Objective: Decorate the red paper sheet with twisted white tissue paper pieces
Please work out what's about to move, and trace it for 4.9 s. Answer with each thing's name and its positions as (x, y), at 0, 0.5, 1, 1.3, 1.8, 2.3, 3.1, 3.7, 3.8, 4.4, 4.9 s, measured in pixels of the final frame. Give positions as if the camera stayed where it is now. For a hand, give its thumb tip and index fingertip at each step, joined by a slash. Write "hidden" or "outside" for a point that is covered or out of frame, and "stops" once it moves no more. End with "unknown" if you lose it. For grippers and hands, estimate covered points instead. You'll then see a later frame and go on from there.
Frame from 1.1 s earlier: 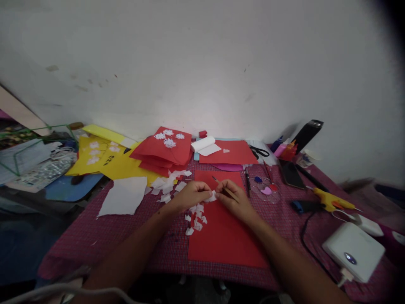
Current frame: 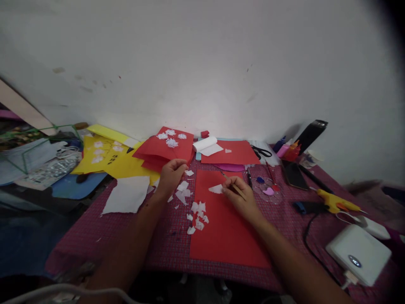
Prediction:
tapered white tissue strip: (216, 189) (213, 192) (198, 177) hidden hidden hidden hidden hidden hidden hidden (153, 208)
small white tissue scrap: hidden hidden hidden hidden hidden hidden hidden hidden hidden (186, 181) (212, 198)
left hand: (189, 167)/(189, 165) (214, 196)/(216, 189) (197, 171)/(195, 177) (184, 187)/(172, 198) (181, 177)/(182, 180) (182, 186)/(183, 185) (181, 184)/(189, 181) (187, 177)/(184, 183) (187, 176)/(183, 183) (191, 173)/(189, 179) (216, 188)/(217, 190)
right hand: (224, 189)/(227, 188) (221, 193)/(222, 191) (223, 191)/(225, 189) (223, 190)/(225, 189) (224, 187)/(224, 185) (224, 187)/(222, 185) (224, 189)/(221, 187) (224, 188)/(219, 186) (224, 188)/(219, 186) (225, 187)/(219, 183) (217, 192)/(221, 191)

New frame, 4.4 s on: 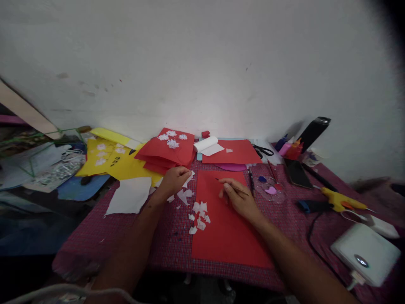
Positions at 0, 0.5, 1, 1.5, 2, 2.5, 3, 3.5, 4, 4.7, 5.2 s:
small white tissue scrap: (187, 182) (213, 197) (216, 191) (216, 192) (217, 194) (219, 193) (217, 194) (208, 181) (209, 181) (212, 184) (212, 185)
left hand: (192, 173)/(190, 179) (216, 187)/(218, 190) (216, 192)/(215, 197) (216, 194)/(213, 197) (218, 195)/(212, 201) (217, 190)/(218, 196) (218, 193)/(218, 195) (210, 182)/(211, 181) (209, 183)/(210, 181) (213, 185)/(209, 183) (214, 186)/(212, 185)
right hand: (226, 186)/(220, 183) (218, 192)/(222, 190) (223, 189)/(227, 188) (224, 189)/(227, 186) (221, 190)/(225, 190) (223, 188)/(227, 188) (222, 190)/(223, 189) (226, 189)/(217, 184) (228, 186)/(219, 183) (231, 181)/(223, 182) (227, 185)/(224, 183)

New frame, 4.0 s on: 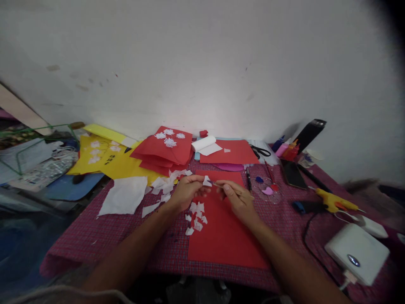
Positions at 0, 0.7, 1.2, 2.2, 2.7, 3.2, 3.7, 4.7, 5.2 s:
thin wooden-handled tool: (230, 190) (235, 186) (233, 183) (232, 184) (240, 183) (245, 179) (241, 180) (228, 190) (229, 189)
left hand: (206, 183)/(208, 182) (210, 185)/(207, 183) (212, 186)/(210, 185) (214, 193)/(216, 196) (214, 193)/(212, 197) (188, 176)/(188, 181) (179, 186)/(183, 185) (213, 196)/(212, 197) (212, 188)/(211, 195)
right hand: (226, 187)/(217, 183) (230, 181)/(221, 182) (225, 185)/(222, 183) (227, 182)/(224, 188) (237, 180)/(232, 184) (240, 175)/(237, 181) (235, 177)/(232, 182) (219, 190)/(221, 190) (220, 194)/(222, 189)

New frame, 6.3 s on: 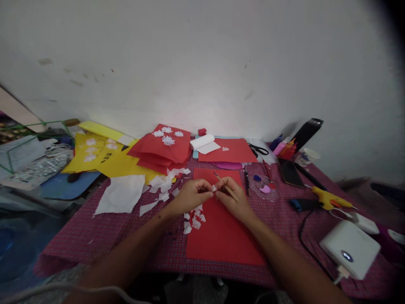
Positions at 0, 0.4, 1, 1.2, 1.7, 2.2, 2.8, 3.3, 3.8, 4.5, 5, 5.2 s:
left hand: (213, 194)/(213, 192) (212, 192)/(213, 194) (212, 193)/(213, 195) (212, 193)/(213, 195) (212, 194)/(212, 196) (211, 195)/(212, 197) (212, 195)/(212, 197) (211, 194)/(212, 196) (211, 194)/(212, 197) stops

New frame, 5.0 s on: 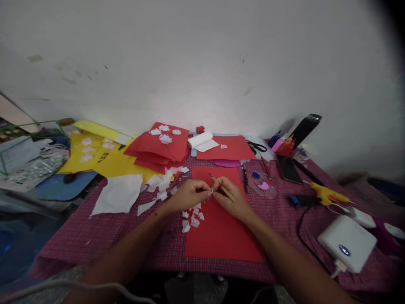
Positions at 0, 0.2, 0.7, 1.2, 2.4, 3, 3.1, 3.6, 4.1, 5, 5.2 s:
left hand: (211, 194)/(210, 197) (210, 194)/(210, 198) (210, 194)/(210, 197) (210, 193)/(210, 197) (210, 192)/(209, 197) (210, 194)/(209, 199) (210, 193)/(209, 198) (211, 191)/(210, 195) (210, 188)/(209, 192) (209, 187)/(208, 191) (209, 188)/(208, 186)

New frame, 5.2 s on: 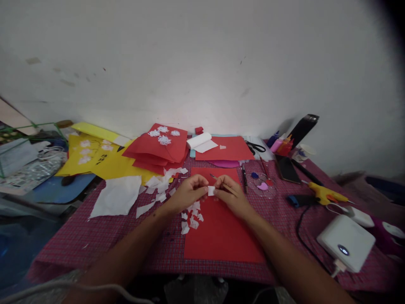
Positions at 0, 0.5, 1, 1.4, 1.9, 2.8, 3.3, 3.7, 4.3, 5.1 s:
left hand: (208, 189)/(207, 187) (210, 195)/(212, 193) (208, 192)/(211, 194) (209, 193)/(211, 195) (209, 194)/(211, 194) (208, 193)/(210, 196) (207, 192)/(209, 194) (206, 192)/(209, 195) (207, 192)/(209, 196) (195, 187)/(196, 189)
right hand: (215, 191)/(219, 188) (216, 191)/(219, 188) (215, 191)/(219, 187) (214, 190)/(219, 187) (213, 191)/(219, 188) (212, 191)/(218, 189) (214, 192)/(219, 188) (213, 193)/(216, 190) (216, 192)/(216, 190) (222, 186)/(225, 182)

